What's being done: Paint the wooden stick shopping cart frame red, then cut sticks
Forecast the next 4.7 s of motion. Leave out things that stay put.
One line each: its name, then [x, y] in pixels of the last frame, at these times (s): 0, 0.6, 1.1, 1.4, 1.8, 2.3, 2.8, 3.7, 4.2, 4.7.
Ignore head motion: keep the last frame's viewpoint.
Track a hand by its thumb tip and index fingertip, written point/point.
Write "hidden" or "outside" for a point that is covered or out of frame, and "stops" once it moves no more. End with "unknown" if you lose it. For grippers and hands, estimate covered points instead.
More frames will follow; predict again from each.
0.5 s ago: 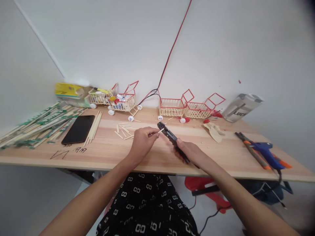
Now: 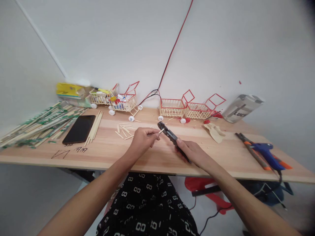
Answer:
black cutting pliers: [173, 138] [173, 139] [178, 138] [184, 135] [184, 135] [184, 135] [184, 136] [203, 134] [202, 135] [202, 140]
cut wooden stick: [159, 132] [159, 133] [156, 139] [143, 136] [143, 136] [148, 131] [152, 130] hidden hidden [133, 138]
left hand: [160, 135]/[162, 134] [162, 135]/[159, 141] [156, 139]/[158, 142] [138, 129]/[141, 129] [138, 129]/[139, 132] [153, 130]/[152, 132] [156, 127]/[157, 130] [142, 127]/[146, 126] [150, 129]/[150, 129] unknown
right hand: [177, 139]/[178, 154] [177, 141]/[180, 155] [180, 135]/[180, 152] [188, 129]/[179, 145] [188, 130]/[179, 145] [188, 130]/[179, 146] [189, 130]/[179, 146] [197, 137]/[211, 140] [197, 136]/[208, 132] [155, 154]/[147, 144]

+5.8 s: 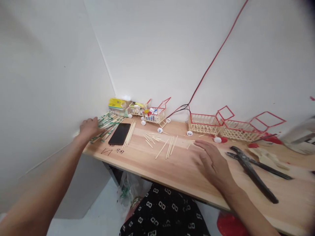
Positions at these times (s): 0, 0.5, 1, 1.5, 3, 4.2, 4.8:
bunch of cut wooden sticks: [171, 146] [171, 146] [171, 146] [171, 146] [171, 146] [175, 139] [179, 139]
left hand: [109, 127]/[97, 121] [102, 128]/[98, 125] unknown
right hand: [200, 154]/[195, 144] [200, 154]/[195, 145] [198, 154]/[194, 146] [198, 154]/[193, 147] [200, 152]/[194, 146] [207, 149]/[198, 146] [208, 148]/[199, 145]

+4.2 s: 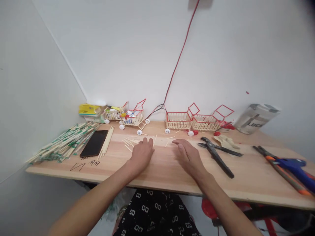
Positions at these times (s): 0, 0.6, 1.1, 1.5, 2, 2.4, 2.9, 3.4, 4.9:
bunch of cut wooden sticks: [154, 140] [157, 140] [147, 132] [146, 131] [155, 137] [155, 139] [156, 139] hidden [157, 137]
short wooden stick piece: hidden hidden hidden hidden hidden hidden hidden [169, 141] [176, 143]
left hand: [153, 149]/[151, 146] [148, 144]/[150, 144] [152, 137]/[153, 137] [150, 140]/[150, 136] [150, 141]/[151, 140] [154, 144]/[151, 141] [156, 144]/[153, 143] [167, 140]/[167, 142] [169, 142]/[166, 146]
right hand: [180, 145]/[174, 143] [181, 144]/[174, 143] [182, 143]/[175, 142] [180, 144]/[174, 143] [174, 139]/[171, 138] [174, 140]/[172, 140] [171, 143]/[173, 145] [166, 144]/[167, 147] [174, 136]/[173, 138]

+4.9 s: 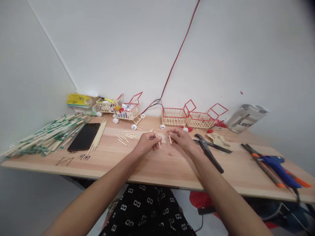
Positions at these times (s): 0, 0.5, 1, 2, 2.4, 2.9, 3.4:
short wooden stick piece: [159, 143] [161, 146] [160, 142] [160, 141] [162, 142] [166, 146] [166, 145]
short wooden stick piece: [170, 139] [165, 139] [158, 135] [162, 140] [163, 141] hidden hidden
left hand: [163, 138]/[161, 142] [168, 143]/[163, 146] [164, 138]/[161, 138] [162, 143]/[158, 149] [165, 146]/[161, 150] [162, 143]/[163, 140] [160, 141]/[163, 145]
right hand: [169, 132]/[167, 134] [166, 136]/[165, 136] [165, 137]/[166, 139] [163, 144]/[162, 138] [164, 142]/[165, 143] [168, 140]/[169, 143] [177, 137]/[182, 143]

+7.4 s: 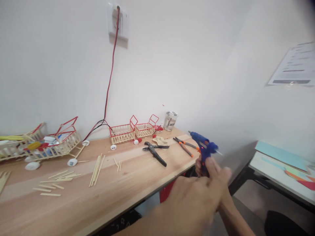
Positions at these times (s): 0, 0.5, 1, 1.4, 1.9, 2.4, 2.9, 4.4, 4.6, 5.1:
blue hot glue gun: [204, 144] [185, 144] [184, 146] stops
left hand: [216, 198]/[226, 175] [122, 180]/[129, 177] [87, 164]/[92, 164] [98, 166]/[101, 164] [122, 156]/[124, 152] [115, 153]/[118, 156] [113, 153]/[112, 160] outside outside outside
right hand: [203, 156]/[198, 162] [188, 147]/[191, 149] [188, 144]/[194, 149] [137, 152]/[144, 157] [118, 152]/[123, 159] [120, 159]/[115, 160] [116, 156]/[111, 160] [111, 158]/[113, 165] stops

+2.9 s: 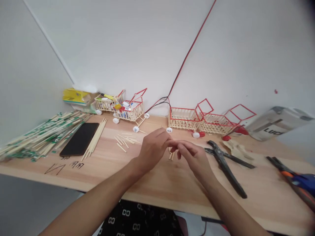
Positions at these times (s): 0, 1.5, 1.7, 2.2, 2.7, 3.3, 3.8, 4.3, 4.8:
long wooden chopsticks: [96, 138] [96, 138] [96, 138] [101, 128] [104, 126] [179, 139] [177, 141] [195, 134] [220, 115]
left hand: [175, 139]/[171, 146] [82, 160]/[81, 165] [89, 144]/[92, 147] [97, 138]/[100, 136] [104, 139]/[101, 145] [169, 155]/[171, 158] [170, 157]/[171, 162] [174, 157]/[176, 160] [170, 150]/[172, 154]
right hand: [178, 145]/[170, 145] [170, 143]/[169, 150] [170, 144]/[169, 151] [169, 145]/[168, 151] [171, 142]/[168, 148] [175, 141]/[172, 144] [173, 143]/[171, 148] [195, 132]/[194, 138] [215, 115]/[215, 123]

